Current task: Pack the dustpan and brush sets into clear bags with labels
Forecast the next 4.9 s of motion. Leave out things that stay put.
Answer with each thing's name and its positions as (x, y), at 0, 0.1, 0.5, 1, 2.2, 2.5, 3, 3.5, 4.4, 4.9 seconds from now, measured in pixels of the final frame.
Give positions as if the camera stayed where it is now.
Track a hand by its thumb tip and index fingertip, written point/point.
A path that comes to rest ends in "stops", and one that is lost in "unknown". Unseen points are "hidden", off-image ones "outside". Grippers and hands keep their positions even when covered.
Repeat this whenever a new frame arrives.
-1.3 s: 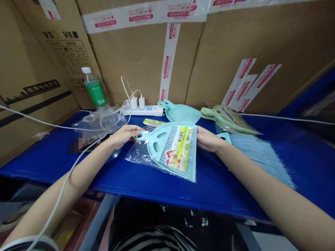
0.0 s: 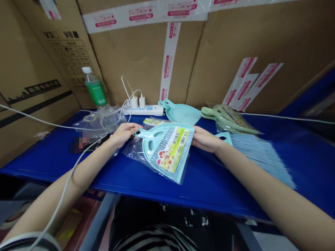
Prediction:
teal dustpan and brush set in labeled clear bag: (164, 148) (163, 143) (163, 139) (163, 140) (163, 147) (162, 148) (162, 149) (163, 152) stops
left hand: (141, 130)/(142, 129) (140, 129)/(141, 128) (138, 127)/(140, 126) (134, 129)/(138, 128) (136, 132)/(140, 130) (138, 132)/(140, 131) (137, 131)/(140, 131) (138, 132)/(142, 133) (143, 135)/(144, 128) (136, 131)/(142, 129)
right hand: (177, 135)/(172, 131) (176, 137)/(171, 132) (180, 145)/(172, 136) (184, 139)/(178, 130) (193, 135)/(191, 137) (186, 139)/(187, 139) (189, 137)/(190, 140) (195, 139)/(192, 143) (199, 146)/(190, 141) (201, 148)/(191, 144)

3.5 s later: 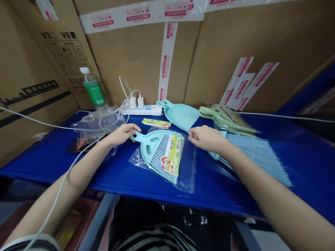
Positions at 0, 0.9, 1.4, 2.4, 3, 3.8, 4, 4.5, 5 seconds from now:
teal dustpan and brush set in labeled clear bag: (161, 152) (163, 154) (163, 154) (162, 155) (162, 154) (160, 151) (161, 151) (164, 150) (168, 149)
left hand: (137, 132)/(140, 133) (141, 135)/(142, 129) (135, 131)/(141, 129) (143, 138)/(148, 142) (142, 136)/(148, 141) (147, 139)/(154, 137) (148, 139)/(152, 139) (153, 184)/(161, 170) (150, 164)/(157, 164)
right hand: (193, 139)/(191, 143) (197, 146)/(188, 141) (199, 147)/(189, 144) (191, 142)/(181, 142) (189, 150)/(192, 149) (186, 156)/(194, 158) (178, 139)/(176, 137) (180, 141)/(173, 127) (190, 143)/(178, 127)

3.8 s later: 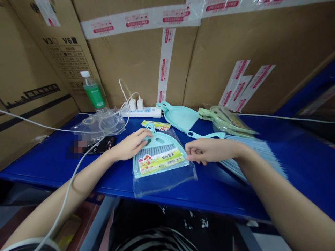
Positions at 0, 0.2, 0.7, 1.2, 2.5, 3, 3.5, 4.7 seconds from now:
teal dustpan and brush set in labeled clear bag: (160, 153) (160, 153) (163, 152) (167, 151) (167, 148) stops
left hand: (147, 141)/(153, 140) (147, 142)/(152, 141) (153, 186)/(161, 172) (150, 167)/(157, 166) (146, 192)/(157, 174) (145, 164)/(146, 168) (155, 152)/(147, 157) (154, 152)/(154, 153)
right hand: (185, 158)/(193, 160) (177, 141)/(175, 139) (180, 143)/(173, 129) (189, 145)/(177, 129) (194, 191)/(190, 173) (190, 178)/(186, 176) (182, 161)/(187, 163) (188, 155)/(200, 157)

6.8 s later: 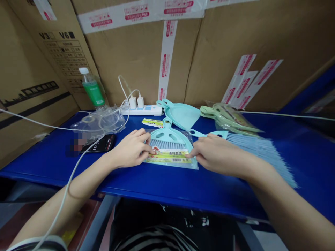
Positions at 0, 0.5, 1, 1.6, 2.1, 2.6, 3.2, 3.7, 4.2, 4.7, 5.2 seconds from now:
left hand: (148, 150)/(154, 155) (143, 147)/(145, 155) (152, 149)/(145, 152) (151, 151)/(161, 155) (150, 153)/(162, 154) (148, 153)/(155, 154) (144, 148)/(145, 153) (148, 149)/(143, 152) (151, 150)/(158, 153) (152, 153)/(164, 154) (139, 145)/(148, 154)
right hand: (199, 153)/(188, 159) (203, 151)/(192, 159) (196, 150)/(191, 159) (185, 151)/(182, 158) (181, 155)/(168, 158) (190, 152)/(178, 160) (202, 150)/(190, 158) (198, 150)/(191, 159) (188, 154)/(186, 152) (181, 156)/(169, 160) (199, 152)/(189, 162)

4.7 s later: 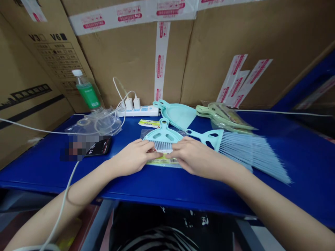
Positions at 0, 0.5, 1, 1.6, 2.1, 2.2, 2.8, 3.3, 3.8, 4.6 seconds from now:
teal dustpan and brush set in labeled clear bag: (164, 146) (165, 148) (165, 147) (164, 147) (165, 148) (165, 147) (165, 147) (166, 145) (164, 141) (167, 136)
left hand: (149, 154)/(161, 156) (136, 147)/(145, 156) (138, 146)/(140, 155) (148, 156)/(158, 158) (136, 148)/(143, 157) (137, 147)/(140, 156) (146, 150)/(137, 159) (148, 165)/(150, 169) (147, 168)/(154, 172) (150, 153)/(153, 156)
right hand: (178, 157)/(167, 162) (195, 152)/(186, 162) (191, 148)/(192, 159) (173, 160)/(172, 166) (185, 153)/(197, 164) (182, 152)/(195, 162) (183, 156)/(191, 157) (180, 137)/(175, 126) (172, 142)/(166, 133) (175, 135)/(167, 130)

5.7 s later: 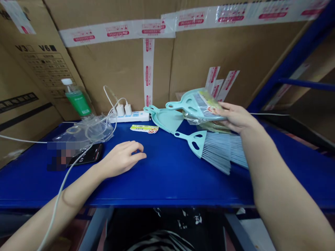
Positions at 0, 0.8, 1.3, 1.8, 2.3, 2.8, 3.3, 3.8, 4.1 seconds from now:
teal dustpan: (167, 120) (167, 120) (167, 120) (167, 120) (167, 120) (167, 120) (170, 120) (167, 121) (158, 132)
teal hand brush with blue bristles: (205, 146) (205, 146) (205, 146) (205, 146) (205, 146) (205, 146) (207, 154) (207, 151) (203, 155)
left hand: (139, 154)/(145, 157) (140, 156)/(142, 159) (140, 156)/(143, 159) (140, 156)/(143, 159) (143, 156)/(145, 158) (155, 140)/(161, 138) (162, 129)/(162, 131) (162, 130)/(162, 131) (157, 146)/(156, 148)

